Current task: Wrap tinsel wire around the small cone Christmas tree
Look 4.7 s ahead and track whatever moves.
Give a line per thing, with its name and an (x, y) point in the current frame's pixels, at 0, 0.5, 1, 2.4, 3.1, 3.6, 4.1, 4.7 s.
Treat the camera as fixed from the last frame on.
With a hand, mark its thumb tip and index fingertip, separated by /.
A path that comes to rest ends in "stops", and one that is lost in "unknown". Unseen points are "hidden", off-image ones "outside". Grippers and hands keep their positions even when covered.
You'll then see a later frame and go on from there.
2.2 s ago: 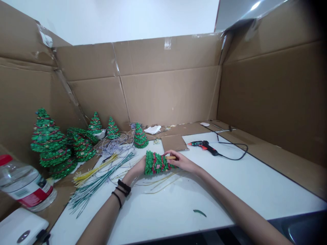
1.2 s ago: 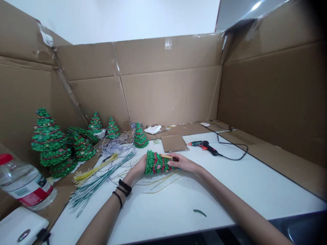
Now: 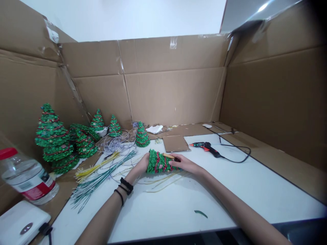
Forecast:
wooden-handled craft tool: (168, 156) (168, 155) (168, 155) (167, 155) (201, 149) (193, 157) (191, 159) (191, 160)
left hand: (155, 157)/(158, 158) (159, 162)/(160, 158) (159, 160)/(159, 157) (157, 155)/(160, 155) (155, 159)/(158, 158) (148, 147)/(156, 157) (151, 148)/(158, 156) (152, 151)/(157, 155)
right hand: (169, 162)/(164, 159) (168, 166)/(163, 157) (168, 166)/(162, 157) (167, 165)/(165, 160) (184, 142)/(178, 150) (174, 150)/(178, 166) (173, 152)/(174, 168) (174, 152)/(175, 168)

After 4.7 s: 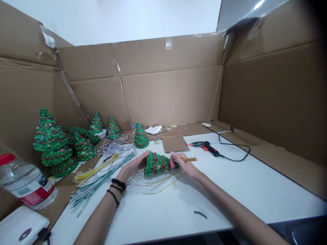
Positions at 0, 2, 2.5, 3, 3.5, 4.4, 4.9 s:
wooden-handled craft tool: (189, 160) (185, 162) (188, 161) (192, 160) (182, 162) stops
left hand: (150, 152)/(156, 157) (154, 150)/(159, 158) (154, 149)/(160, 155) (154, 149)/(162, 157) (155, 150)/(161, 160) (155, 149)/(163, 162) (154, 149)/(160, 158)
right hand: (171, 152)/(173, 169) (170, 152)/(172, 165) (174, 150)/(172, 163) (177, 149)/(175, 164) (168, 162)/(172, 160) stops

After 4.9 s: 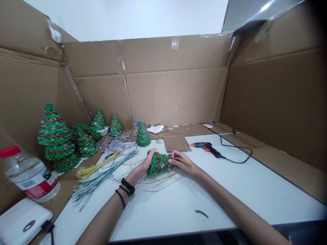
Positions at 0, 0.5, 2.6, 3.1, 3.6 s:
wooden-handled craft tool: (184, 161) (195, 157) (189, 173) (187, 175) (185, 175)
right hand: (170, 161)/(174, 160) (179, 156)/(179, 161) (176, 164)/(178, 170) stops

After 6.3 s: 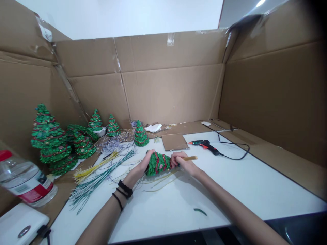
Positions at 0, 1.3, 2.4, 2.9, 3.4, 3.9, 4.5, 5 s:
small green cone Christmas tree with red trim: (159, 163) (160, 163) (160, 156) (161, 153) stops
wooden-handled craft tool: (189, 159) (192, 159) (181, 160) (181, 161) (181, 170) (164, 198) (178, 168) (188, 152)
thin gold tinsel wire: hidden hidden hidden hidden hidden hidden (167, 156) (163, 172)
left hand: (155, 149)/(158, 159) (153, 149)/(158, 151) (137, 147)/(132, 155) (167, 164)/(164, 167) (164, 171)/(164, 174) (163, 171)/(163, 174) (170, 158)/(170, 163) (167, 154)/(168, 160)
right hand: (176, 160)/(178, 166) (179, 146)/(176, 150) (169, 155)/(176, 156) (170, 153)/(175, 156) (174, 155)/(168, 154) (155, 184)/(157, 185) (172, 153)/(169, 154) (175, 146)/(168, 147)

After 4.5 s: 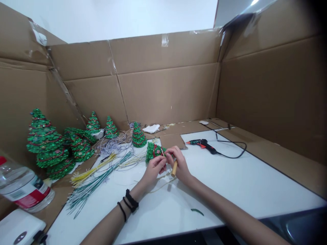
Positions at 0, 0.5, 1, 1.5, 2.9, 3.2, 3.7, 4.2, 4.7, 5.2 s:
wooden-handled craft tool: (174, 169) (184, 152) (180, 149) (178, 151) (198, 140) (210, 139) (197, 141) (172, 168) stops
thin gold tinsel wire: (164, 157) (160, 173) (163, 173) (165, 173) (177, 157) (180, 158) (172, 149) (165, 157) stops
left hand: (167, 158)/(167, 164) (164, 155)/(165, 161) (168, 161)/(169, 166) (168, 161)/(167, 167) (173, 167)/(172, 171) (173, 168)/(171, 171) (166, 161)/(165, 164) (165, 158)/(166, 161) (164, 158)/(163, 166) (162, 158)/(162, 164)
right hand: (168, 154)/(166, 155) (171, 146)/(165, 148) (167, 150)/(167, 155) (166, 153)/(168, 158) (184, 139)/(184, 136) (195, 136)/(194, 133) (194, 137)/(197, 129) (166, 156)/(166, 159) stops

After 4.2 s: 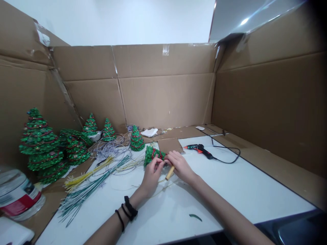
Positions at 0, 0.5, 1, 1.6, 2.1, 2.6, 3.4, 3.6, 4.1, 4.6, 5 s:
small green cone Christmas tree with red trim: (156, 155) (156, 155) (156, 155) (156, 155) (156, 155) (156, 155) (156, 155) (156, 155) (156, 155) (156, 155) (149, 158)
wooden-handled craft tool: (171, 172) (172, 172) (172, 172) (170, 174) (172, 172) (171, 175) (171, 175) (172, 174) (161, 160) (161, 163) (159, 165)
thin gold tinsel wire: (163, 161) (164, 165) (163, 163) (161, 163) (162, 161) (161, 162) (162, 161) (162, 161) (151, 152) (149, 153) (151, 156)
left hand: (164, 162)/(164, 165) (164, 162)/(162, 170) (161, 162)/(161, 168) (158, 159)/(157, 169) (159, 161)/(159, 166) (158, 159)/(156, 168) (161, 160)/(159, 168) (162, 160)/(159, 167) (150, 150)/(148, 154) (144, 151)/(145, 154) (146, 153)/(145, 161)
right hand: (165, 160)/(164, 163) (166, 160)/(165, 165) (165, 159)/(165, 164) (163, 160)/(167, 166) (165, 160)/(165, 164) (164, 160)/(165, 165) (164, 161)/(164, 165) (165, 160)/(165, 164) (153, 151)/(153, 154) (155, 154)/(155, 157) (157, 156)/(156, 159)

